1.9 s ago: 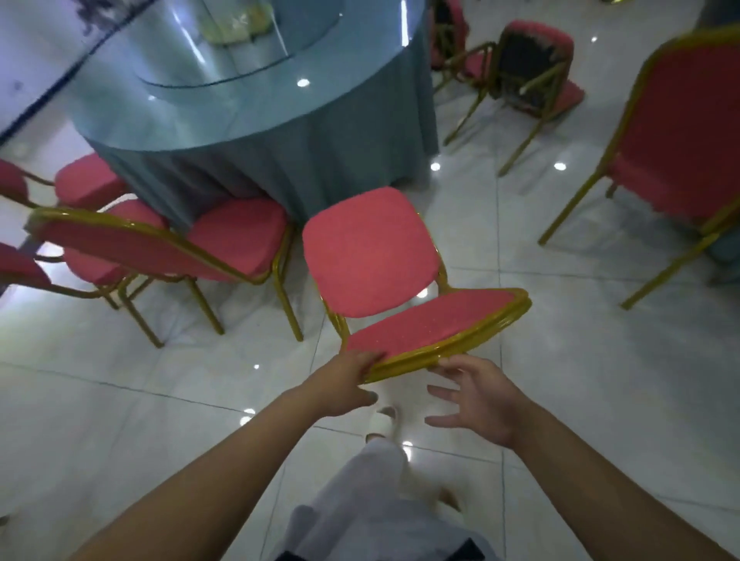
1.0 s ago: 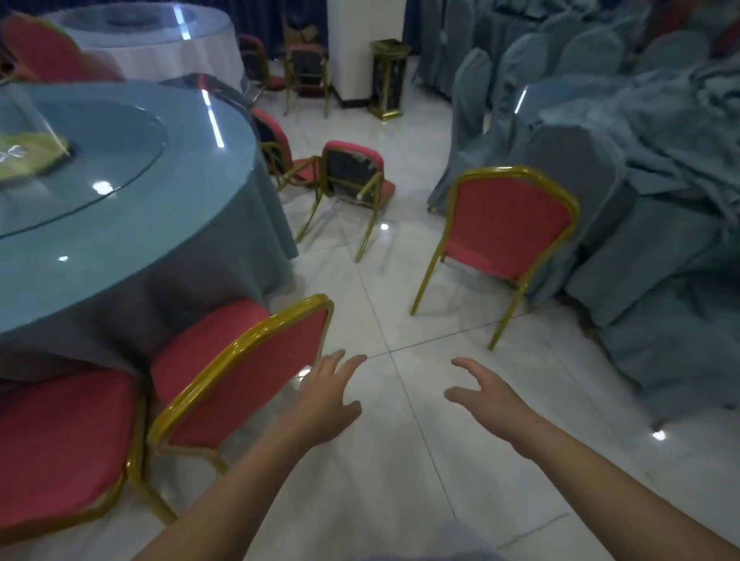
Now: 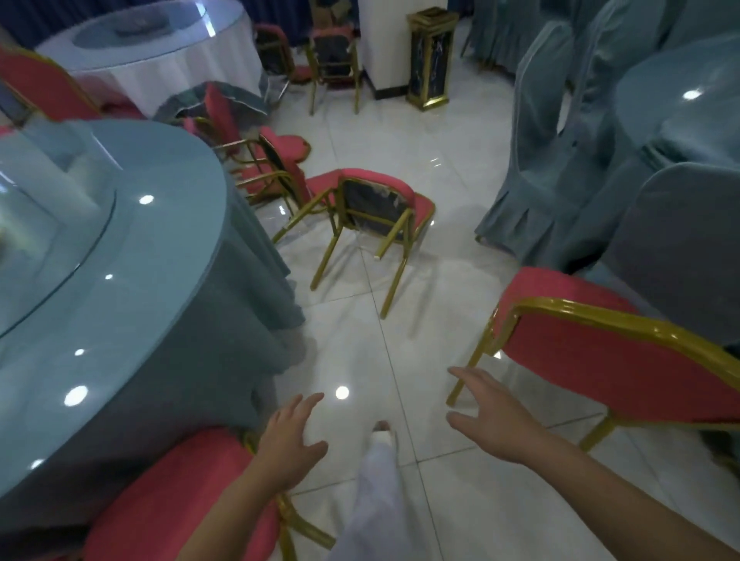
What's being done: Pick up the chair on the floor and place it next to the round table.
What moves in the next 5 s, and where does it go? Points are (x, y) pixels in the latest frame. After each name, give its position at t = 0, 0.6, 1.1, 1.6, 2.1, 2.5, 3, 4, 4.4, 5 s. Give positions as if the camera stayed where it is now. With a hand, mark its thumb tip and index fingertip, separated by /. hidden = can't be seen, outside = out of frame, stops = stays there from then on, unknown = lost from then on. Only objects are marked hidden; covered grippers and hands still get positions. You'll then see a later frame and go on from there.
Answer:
red chair with gold frame: (379, 214) (379, 214) (379, 214) (379, 214) (376, 210) (374, 210) (382, 182) (374, 166) (359, 135) (354, 136)
left hand: (324, 443)/(319, 392) (332, 214)/(333, 196) (334, 158)/(331, 149) (342, 146)/(343, 149) (354, 180)/(346, 187) (352, 185)/(343, 195) (353, 163)/(348, 169) (346, 200)/(349, 196) (357, 137)/(348, 130) (368, 54)/(338, 66)
right hand: (446, 413)/(449, 365) (419, 213)/(431, 199) (400, 149)/(409, 149) (401, 142)/(409, 150) (392, 185)/(399, 198) (392, 192)/(397, 201) (400, 170)/(402, 180) (389, 193)/(397, 195) (392, 152)/(401, 154) (412, 100)/(422, 95)

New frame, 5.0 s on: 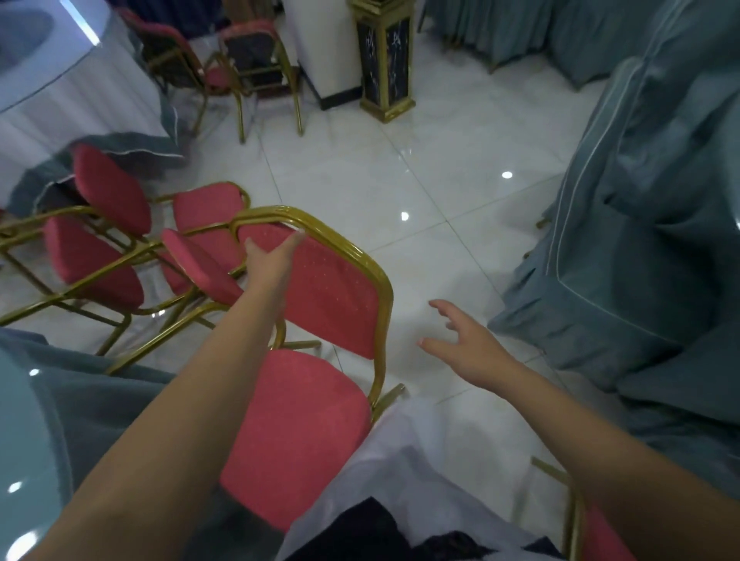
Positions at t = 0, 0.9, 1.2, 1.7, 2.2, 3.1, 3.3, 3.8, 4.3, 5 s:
red chair with gold frame: (306, 364) (310, 281) (308, 282) (307, 264) (282, 367) outside stops
red chair with gold frame: (206, 272) (206, 272) (206, 272) (206, 272) (206, 272) (206, 272) (206, 272) (206, 272) (206, 272) (269, 290)
left hand: (304, 228)/(249, 235) (333, 222)/(270, 205) (332, 220)/(267, 212) (358, 240)/(314, 231) (355, 406)/(323, 400) (278, 269)/(260, 263) (280, 241)/(268, 240) (292, 210)/(288, 215) (300, 246)/(303, 246) (296, 293)/(305, 293)
right hand: (415, 335)/(428, 298) (374, 195)/(362, 179) (291, 198)/(264, 190) (316, 240)/(278, 242) (323, 318)/(271, 345) (291, 237)/(283, 237) (303, 197)/(298, 198) (329, 159)/(330, 163) (340, 207)/(347, 209) (325, 249)/(326, 260)

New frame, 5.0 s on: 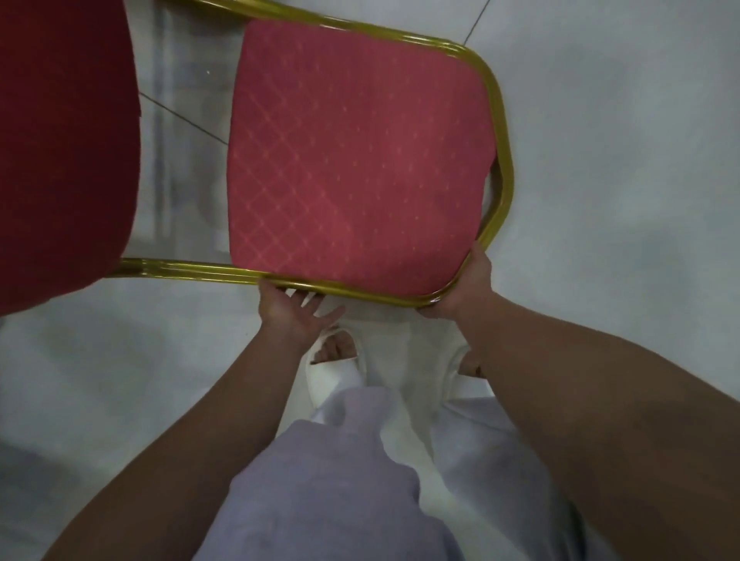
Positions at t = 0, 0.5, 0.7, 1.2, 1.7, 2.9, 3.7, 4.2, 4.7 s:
red chair with gold frame: (249, 156) (189, 132) outside hidden hidden outside stops
left hand: (276, 270)/(305, 271) (217, 329)/(279, 315) outside unknown
right hand: (460, 234)/(430, 250) (598, 298)/(531, 322) unknown

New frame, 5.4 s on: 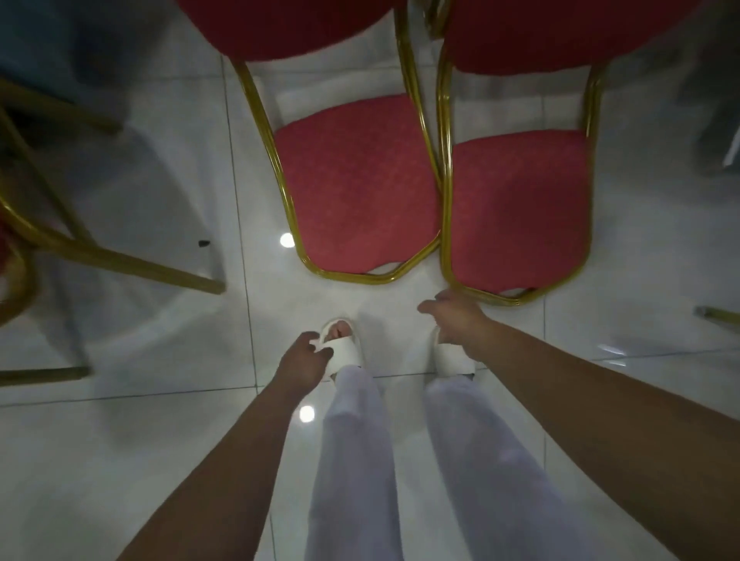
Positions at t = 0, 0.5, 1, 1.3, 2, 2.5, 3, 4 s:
red chair with gold frame: (341, 127) (352, 171) (310, 176) (304, 159) outside outside outside outside
left hand: (331, 352)/(321, 340) (315, 251)/(316, 256) (243, 256)/(247, 261) (237, 311)/(248, 321) outside/(268, 537) unknown
right hand: (417, 304)/(431, 299) (404, 232)/(410, 245) (376, 248)/(377, 261) (426, 271)/(424, 293) unknown

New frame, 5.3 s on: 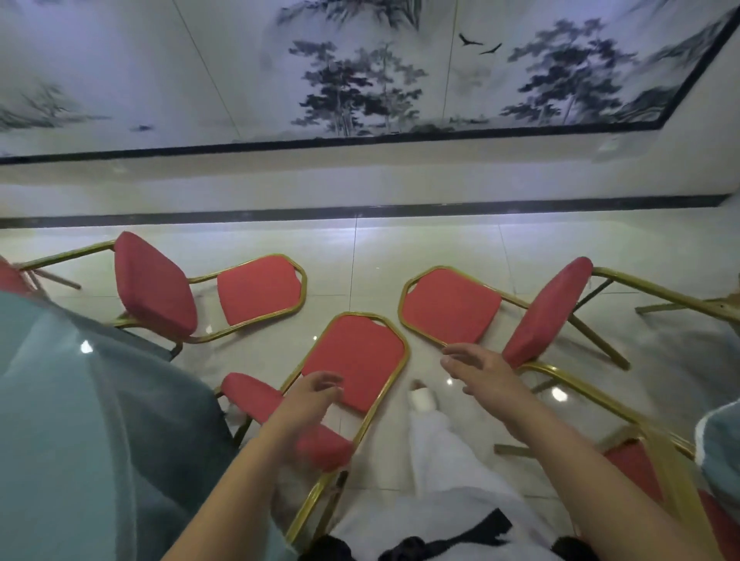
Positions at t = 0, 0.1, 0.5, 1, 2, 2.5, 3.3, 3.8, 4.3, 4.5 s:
red chair with gold frame: (324, 399) (324, 399) (324, 399) (324, 399) (324, 399) (324, 399) (350, 357) (354, 337) (325, 257) (315, 255)
left hand: (341, 386)/(346, 376) (338, 348)/(342, 341) (311, 251)/(313, 247) (283, 183)/(283, 183) (332, 172)/(330, 174) (389, 192)/(390, 200) (392, 346)/(404, 348) (406, 331)/(410, 330) (412, 237)/(416, 237) (393, 218)/(400, 227)
right hand: (442, 357)/(439, 351) (437, 311)/(434, 308) (401, 205)/(400, 204) (306, 116)/(306, 119) (247, 143)/(246, 155) (312, 175)/(310, 184) (338, 311)/(324, 313) (338, 305)/(337, 301) (331, 209)/(329, 212) (322, 189)/(310, 210)

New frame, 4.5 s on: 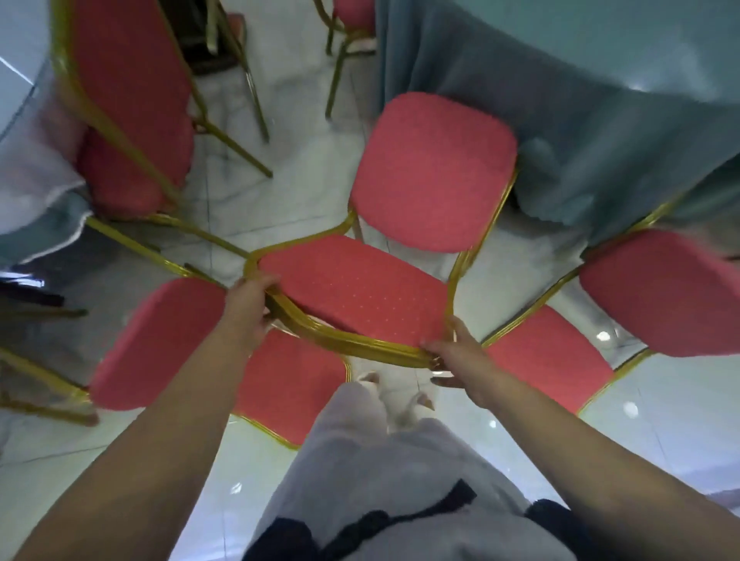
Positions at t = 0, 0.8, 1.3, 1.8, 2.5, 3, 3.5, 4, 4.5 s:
red chair with gold frame: (393, 237) (409, 80) (393, 141) stops
red chair with gold frame: (607, 324) (607, 324) (607, 324) (607, 324) (607, 324) (554, 360) (554, 364) (724, 386) outside
left hand: (283, 278)/(276, 275) outside (431, 171)/(431, 175) (529, 257)/(527, 261) (495, 389)/(494, 388) (505, 349)/(489, 341) (493, 339)/(479, 344) (554, 380)/(533, 382) (689, 349)/(696, 357)
right hand: (415, 338)/(433, 320) (421, 93)/(447, 51) (524, 253)/(536, 250) (623, 434)/(629, 441) (557, 493)/(559, 500) (552, 417)/(564, 437) (551, 428)/(545, 435) (721, 557)/(715, 560) outside

